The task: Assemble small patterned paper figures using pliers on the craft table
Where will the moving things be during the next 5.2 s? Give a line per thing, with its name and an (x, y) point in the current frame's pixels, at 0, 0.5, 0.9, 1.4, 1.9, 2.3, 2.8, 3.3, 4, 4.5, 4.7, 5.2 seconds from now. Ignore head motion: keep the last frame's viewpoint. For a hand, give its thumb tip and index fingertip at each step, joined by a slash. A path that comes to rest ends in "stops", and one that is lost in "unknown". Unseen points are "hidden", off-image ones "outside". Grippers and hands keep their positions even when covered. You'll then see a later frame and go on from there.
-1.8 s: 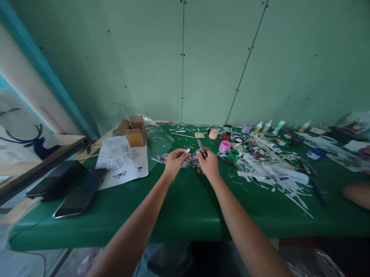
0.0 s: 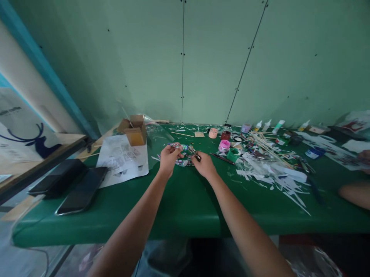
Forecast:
metal punch pliers: (195, 154) (192, 155) (193, 156) (192, 156) (192, 156) (192, 156) (193, 156) (193, 156) (199, 150) (196, 153) (197, 151) (202, 149)
left hand: (183, 147)/(180, 145) (181, 152)/(180, 148) (184, 149)/(181, 148) (186, 149)/(182, 148) (186, 150)/(182, 148) (186, 149)/(182, 148) (187, 150)/(183, 148) (187, 152)/(183, 151) (178, 146)/(174, 146) (178, 146)/(175, 147) (178, 146)/(175, 146) (182, 147)/(179, 149)

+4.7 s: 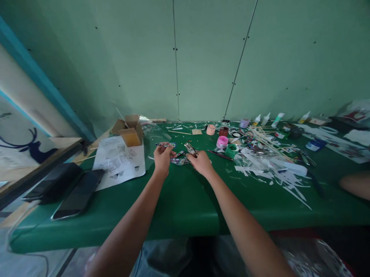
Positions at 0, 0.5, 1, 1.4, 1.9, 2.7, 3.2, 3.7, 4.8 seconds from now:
metal punch pliers: (191, 150) (195, 147) (196, 147) (195, 147) (209, 153) (221, 158) stops
small patterned paper limb piece: (166, 145) (173, 145) (179, 147) (181, 148) (175, 144) (207, 144) (196, 151) (197, 152) (206, 147)
patterned paper figure with limbs: hidden hidden hidden hidden (160, 158) (170, 157) (169, 148) (180, 152) (181, 152)
left hand: (173, 145)/(170, 146) (177, 146)/(175, 148) (181, 147)/(181, 150) (185, 150)/(183, 153) (180, 148)/(176, 149) (169, 157)/(168, 150) (171, 152)/(167, 150) (185, 154)/(183, 156) (186, 154)/(185, 154)
right hand: (187, 156)/(193, 162) (190, 150)/(192, 157) (187, 152)/(187, 150) (186, 152)/(189, 154) (209, 153)/(212, 150) (204, 143)/(202, 144) (193, 150)/(191, 150) (191, 151)/(189, 150) (196, 145)/(196, 145)

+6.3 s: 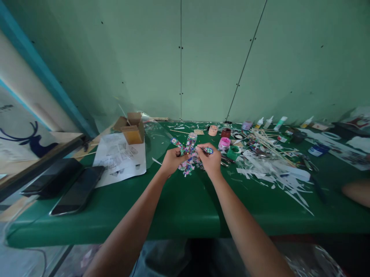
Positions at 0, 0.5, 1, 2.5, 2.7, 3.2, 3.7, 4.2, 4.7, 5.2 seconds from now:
small patterned paper limb piece: (206, 151) (203, 151) (203, 149) (201, 151) (201, 152) (200, 153) (199, 151) (195, 154) stops
left hand: (193, 156)/(180, 158) (192, 156)/(184, 157) (191, 153)/(186, 155) (187, 152)/(185, 156) (186, 152)/(184, 157) (187, 153)/(183, 156) (186, 148)/(182, 153) (186, 148)/(182, 153) (186, 149)/(181, 155) (187, 151)/(182, 154)
right hand: (198, 147)/(196, 148) (195, 150)/(194, 151) (195, 148)/(197, 146) (194, 150)/(194, 151) (194, 150)/(194, 151) (193, 151)/(192, 152) (193, 151)/(194, 152) (190, 154)/(186, 152) (193, 155)/(184, 155) (190, 154)/(190, 153)

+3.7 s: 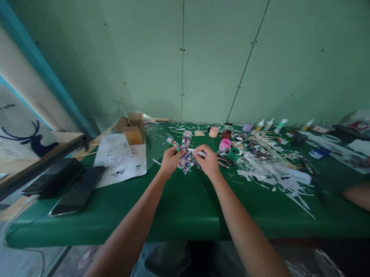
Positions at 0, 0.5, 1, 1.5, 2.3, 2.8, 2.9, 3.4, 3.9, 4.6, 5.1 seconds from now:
patterned paper figure with limbs: (183, 152) (184, 152) (185, 153) (184, 153) (183, 152) (186, 155) (185, 154) (163, 144) (159, 145) (171, 148) (173, 148)
left hand: (187, 150)/(183, 154) (187, 150)/(183, 154) (187, 150)/(181, 156) (188, 152)/(182, 155) (184, 150)/(182, 154) (187, 151)/(182, 159) (186, 151)/(179, 158) (164, 142)/(162, 147) (163, 141)/(161, 148) (173, 145)/(166, 156) (176, 147)/(169, 156)
right hand: (194, 152)/(195, 154) (191, 156)/(187, 154) (193, 157)/(185, 156) (191, 155)/(191, 154) (196, 150)/(193, 153) (194, 152)/(194, 157) (195, 150)/(194, 154) (196, 142)/(194, 143) unknown

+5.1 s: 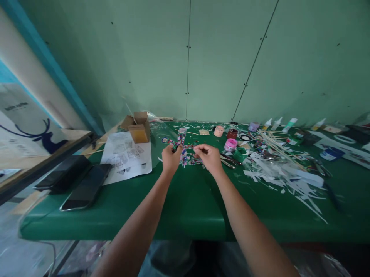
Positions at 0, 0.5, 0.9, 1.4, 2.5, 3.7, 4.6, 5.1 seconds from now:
small patterned paper limb piece: (202, 150) (201, 152) (202, 151) (192, 147) (196, 151) (197, 151) (203, 148) (200, 151)
patterned paper figure with limbs: (180, 147) (183, 149) (187, 151) (190, 162) (190, 162) (190, 162) (186, 162) (187, 151)
left hand: (181, 145)/(174, 155) (184, 146)/(177, 156) (187, 148)/(180, 156) (190, 151)/(186, 148) (193, 151)/(193, 152) (193, 152)/(196, 151) (185, 163)/(182, 157) (187, 150)/(183, 152)
right hand: (195, 149)/(194, 150) (194, 150)/(191, 150) (195, 149)/(194, 151) (198, 147)/(197, 148) (196, 149)/(195, 149) (198, 150)/(194, 150) (201, 145)/(202, 146) (196, 150)/(193, 149)

